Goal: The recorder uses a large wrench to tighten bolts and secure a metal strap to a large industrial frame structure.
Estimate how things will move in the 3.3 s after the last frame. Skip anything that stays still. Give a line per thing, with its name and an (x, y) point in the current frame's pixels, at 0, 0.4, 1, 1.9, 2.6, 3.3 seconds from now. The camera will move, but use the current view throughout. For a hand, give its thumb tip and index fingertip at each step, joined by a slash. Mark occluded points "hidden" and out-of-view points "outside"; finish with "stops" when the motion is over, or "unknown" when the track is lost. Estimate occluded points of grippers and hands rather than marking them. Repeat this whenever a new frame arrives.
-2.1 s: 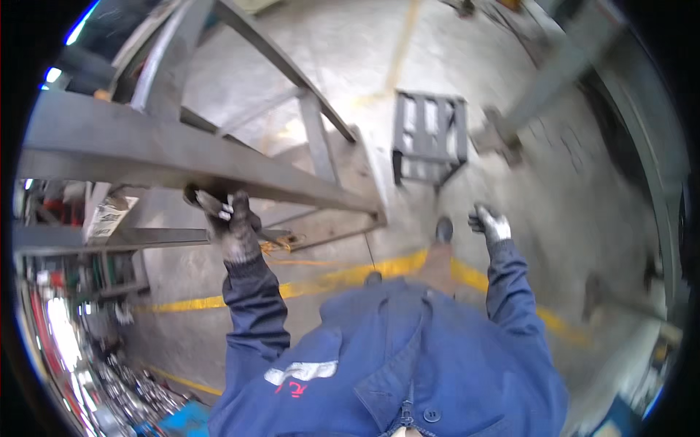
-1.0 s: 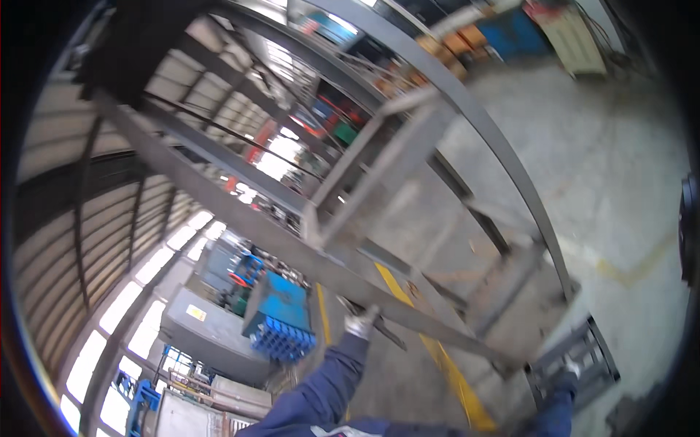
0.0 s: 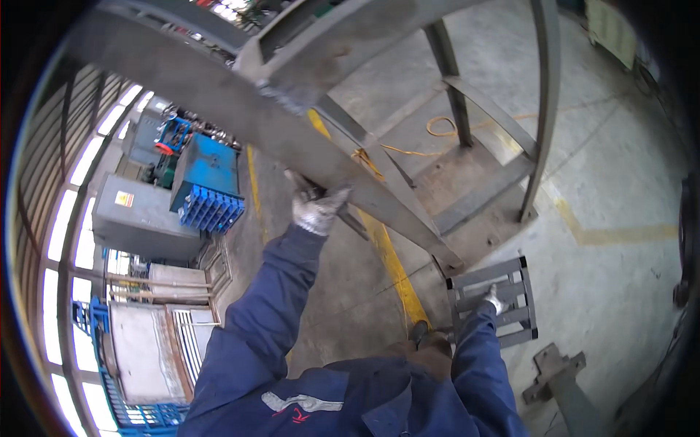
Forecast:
large adjustable wrench: (323, 199) (333, 177) (343, 167) (284, 169) (289, 183) (242, 241)
slatted metal step stool: (491, 303) (510, 300) (508, 295) (508, 295) (508, 295) hidden
left hand: (315, 179)/(319, 164) (341, 172)/(344, 158) (350, 157)/(351, 143) (257, 116)/(260, 119) (271, 138)/(267, 133) (260, 254)/(257, 269)
right hand: (494, 283)/(499, 303) (515, 273)/(515, 295) (479, 332)/(488, 330) (598, 323)/(598, 314) unknown

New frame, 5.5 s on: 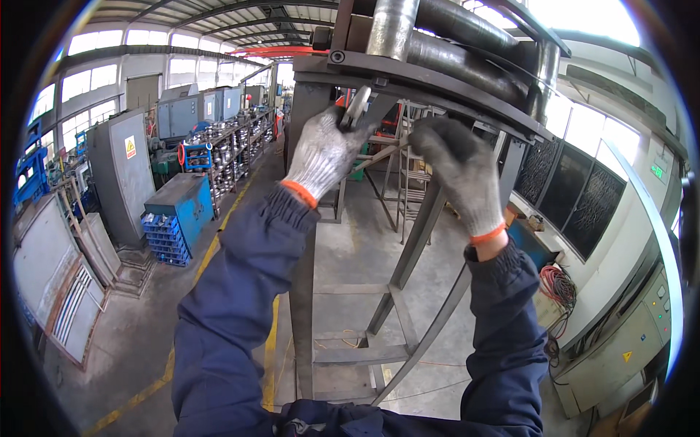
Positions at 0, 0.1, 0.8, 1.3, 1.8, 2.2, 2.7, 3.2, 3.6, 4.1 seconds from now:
large adjustable wrench: (352, 115) (364, 142) (328, 155) (312, 78) (340, 75) (168, 98) (268, 80) (343, 80) (298, 88) (297, 87)
left hand: (374, 131)/(352, 126) (369, 158)/(348, 135) (331, 164)/(326, 185) (326, 91)/(304, 66) (307, 94)/(303, 72) (299, 85)/(292, 68) (322, 93)/(297, 71) (317, 92)/(306, 72) (217, 119)/(195, 102) (226, 112)/(226, 101)
right hand: (427, 133)/(425, 123) (389, 143)/(389, 142) (354, 134)/(345, 125) (386, 113)/(378, 103) (385, 97)/(367, 91) (384, 96)/(360, 86) (388, 99)/(363, 95) (389, 89)/(355, 83) (392, 74)/(354, 73) (357, 82)/(347, 85)

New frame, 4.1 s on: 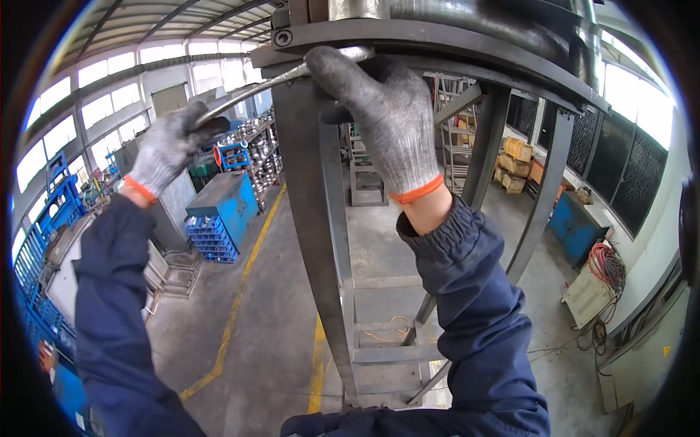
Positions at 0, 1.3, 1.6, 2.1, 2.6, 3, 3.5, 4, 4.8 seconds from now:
large adjustable wrench: (268, 84) (245, 72) (258, 72) (292, 92) (306, 118) (238, 114) (222, 69) (293, 91) (264, 82)
shiny vertical steel guide roller: (358, 8) (358, 8) (358, 8) (358, 8) outside outside outside outside (347, 1)
left hand: (207, 128)/(207, 115) (158, 129)/(130, 118) (150, 135)/(119, 125) (259, 132)/(241, 127) (267, 142)/(257, 128) (198, 146)/(180, 138) (184, 100)/(159, 80) (271, 127)/(255, 127) (212, 97)/(189, 79)
right hand: (318, 62)/(322, 68) (381, 72)/(343, 68) (387, 63)/(346, 66) (413, 79)/(418, 58) outside outside outside outside outside

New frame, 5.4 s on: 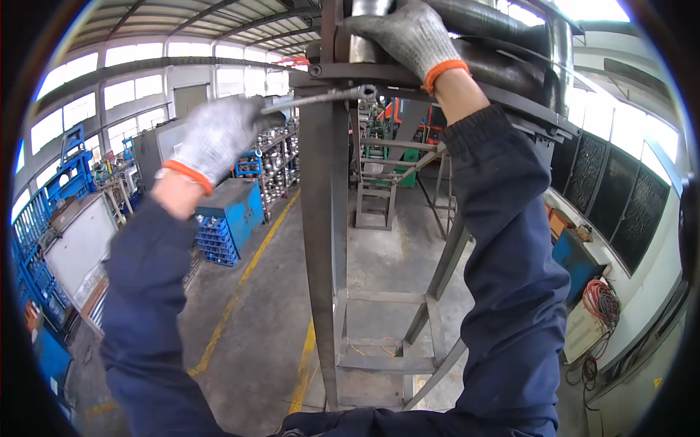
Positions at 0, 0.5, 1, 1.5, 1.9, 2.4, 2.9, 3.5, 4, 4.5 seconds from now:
large adjustable wrench: (304, 102) (223, 84) outside outside outside outside hidden outside outside (194, 61)
shiny vertical steel guide roller: (370, 19) (375, 2) (368, 0) (367, 3) (368, 4) outside (371, 1) (359, 1) (372, 2) (366, 2)
left hand: (262, 122)/(252, 110) (206, 111)/(190, 113) outside outside outside unknown
right hand: (348, 39)/(356, 25) (347, 19)/(389, 10) (345, 20)/(385, 11) (345, 21)/(384, 11) (346, 23)/(384, 11) (340, 21)/(377, 6) (346, 23)/(381, 11) (339, 26)/(376, 11) (339, 29)/(398, 4) outside

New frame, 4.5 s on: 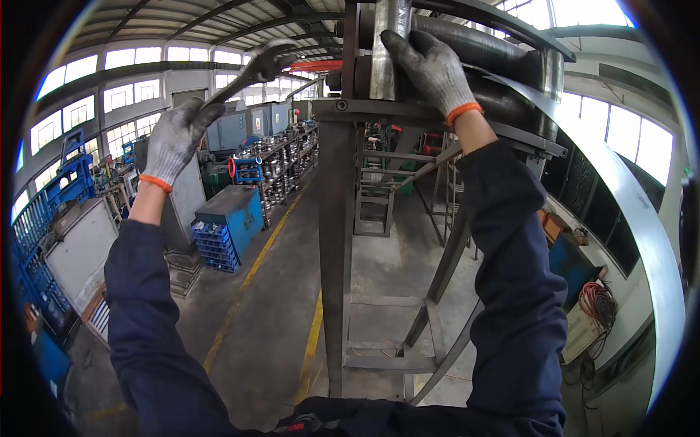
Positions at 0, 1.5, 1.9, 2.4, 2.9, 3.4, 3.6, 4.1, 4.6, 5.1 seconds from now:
large adjustable wrench: (235, 86) (306, 36) (289, 61) (301, 28) (318, 36) (324, 40) (305, 37) (304, 31) (285, 58) (327, 39)
shiny vertical steel guide roller: (389, 46) (396, 43) (394, 47) (403, 45) (403, 46) (407, 46) stops
left hand: (222, 105)/(210, 110) (286, 49)/(266, 43) (277, 85)/(262, 75) (290, 45)/(265, 44) (299, 51)/(270, 49) (305, 63)/(288, 59) (304, 55)/(277, 51) (307, 54)/(284, 49) (290, 76)/(265, 70) (323, 58)/(287, 59)
right hand: (385, 38)/(418, 32) (376, 70)/(420, 59) (432, 49)/(437, 54) (393, 71)/(422, 67) (387, 79)/(428, 63) (392, 81)/(426, 65) (395, 82)/(429, 69) (390, 79)/(428, 73) (446, 49)/(442, 52) (410, 77)/(429, 75)

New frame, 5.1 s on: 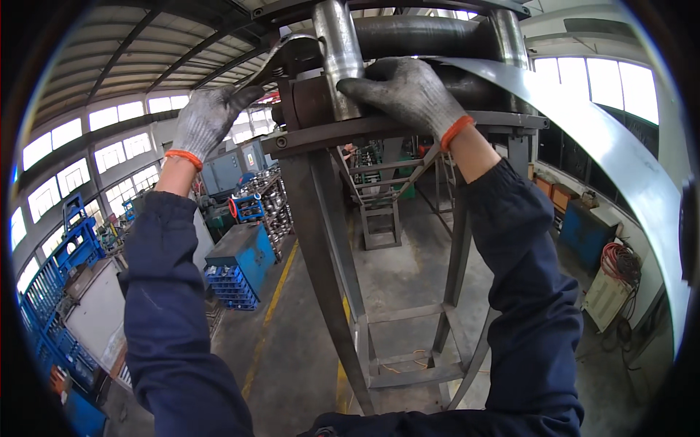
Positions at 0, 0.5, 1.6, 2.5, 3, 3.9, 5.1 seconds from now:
large adjustable wrench: (260, 72) (239, 61) (225, 101) (233, 72) (271, 80) (267, 59) (250, 124)
shiny vertical steel guide roller: (340, 58) (340, 57) (347, 61) (344, 57) (350, 51) (350, 52) (356, 59)
left hand: (259, 93)/(230, 103) (250, 70)/(234, 89) (228, 116)/(205, 135) (244, 82)/(220, 98) (261, 100)/(231, 109) (251, 83)/(242, 79) (246, 141)/(225, 145)
right hand: (345, 88)/(372, 78) (347, 85)/(369, 73) (421, 132)/(433, 108) (337, 116)/(377, 101) (346, 108)/(376, 94) (343, 103)/(380, 98) (418, 128)/(427, 98)

